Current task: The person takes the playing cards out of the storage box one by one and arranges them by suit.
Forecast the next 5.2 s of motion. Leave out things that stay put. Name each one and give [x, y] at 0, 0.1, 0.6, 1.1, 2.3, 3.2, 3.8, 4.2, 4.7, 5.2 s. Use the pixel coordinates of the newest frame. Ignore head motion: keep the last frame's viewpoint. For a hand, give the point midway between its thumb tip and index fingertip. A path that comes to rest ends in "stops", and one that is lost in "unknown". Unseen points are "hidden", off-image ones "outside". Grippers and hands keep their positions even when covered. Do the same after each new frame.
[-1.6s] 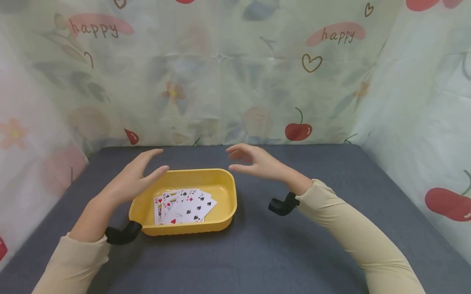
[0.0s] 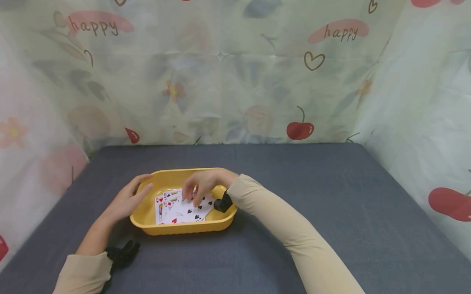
five of spades playing card: [199, 208] [200, 208] [199, 210] [201, 206] [226, 166] [246, 164] [245, 167] stops
right hand: [191, 201] [192, 204] [193, 207] [196, 199] [229, 155] [252, 157] [252, 159] [240, 154] [204, 168] [190, 186]

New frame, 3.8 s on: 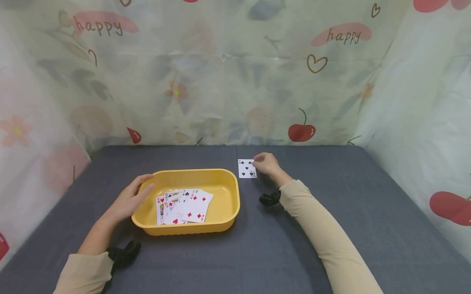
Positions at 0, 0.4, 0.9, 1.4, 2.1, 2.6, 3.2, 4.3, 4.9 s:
four of diamonds playing card: [197, 207] [197, 207] [197, 207] [197, 207] [197, 210] [197, 210] [200, 197] [251, 156] [269, 157]
right hand: [253, 161] [242, 156] [206, 169] [192, 187] [196, 201] [197, 200] [199, 184] [257, 149] [277, 158]

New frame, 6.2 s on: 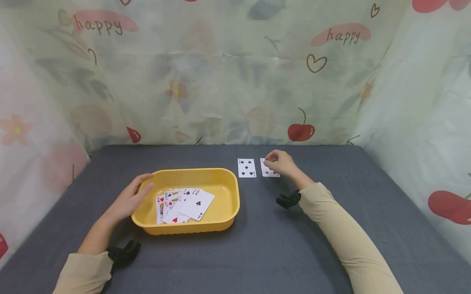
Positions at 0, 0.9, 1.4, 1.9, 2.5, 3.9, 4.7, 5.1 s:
ace of clubs playing card: [198, 203] [198, 203] [198, 203] [197, 205] [199, 206] [207, 180] [246, 163] [270, 156]
right hand: [264, 161] [195, 183] [191, 197] [195, 202] [197, 205] [206, 171] [249, 157] [274, 151]

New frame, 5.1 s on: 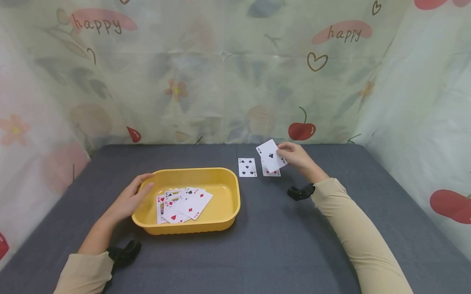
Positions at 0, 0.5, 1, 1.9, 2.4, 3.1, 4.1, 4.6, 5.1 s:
ace of clubs playing card: [271, 155] [288, 157] [292, 164] stops
two of diamonds playing card: [196, 203] [196, 203] [196, 203] [196, 203] [196, 203] [196, 203] [199, 207] [195, 195] [209, 180]
right hand: [275, 151] [294, 154] [297, 159] [257, 154] [209, 170] [189, 195] [196, 199] [194, 184] [212, 168]

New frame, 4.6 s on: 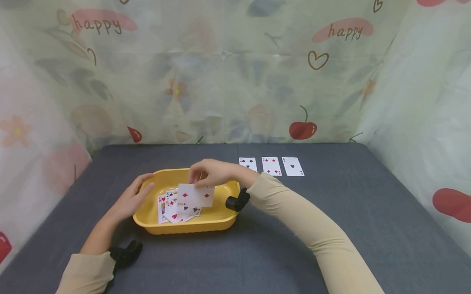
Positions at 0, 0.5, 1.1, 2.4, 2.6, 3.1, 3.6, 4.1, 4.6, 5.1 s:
two of diamonds playing card: [196, 195] [209, 180] [242, 169] [278, 190] stops
right hand: [195, 184] [212, 168] [246, 160] [284, 182] [283, 180] [243, 170] [203, 178] [188, 189] [191, 200] [194, 202]

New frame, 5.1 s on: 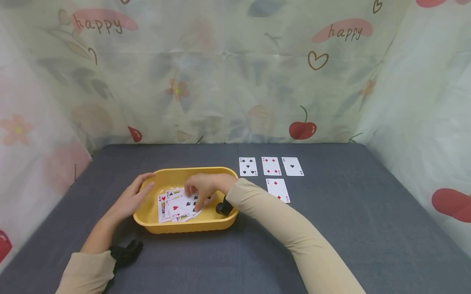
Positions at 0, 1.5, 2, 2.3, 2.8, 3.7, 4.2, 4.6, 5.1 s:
eight of spades playing card: [197, 204] [220, 169] [245, 165] [254, 172] [252, 186] stops
right hand: [194, 201] [224, 162] [249, 154] [257, 162] [256, 175] [243, 171] [202, 176] [190, 185] [189, 194]

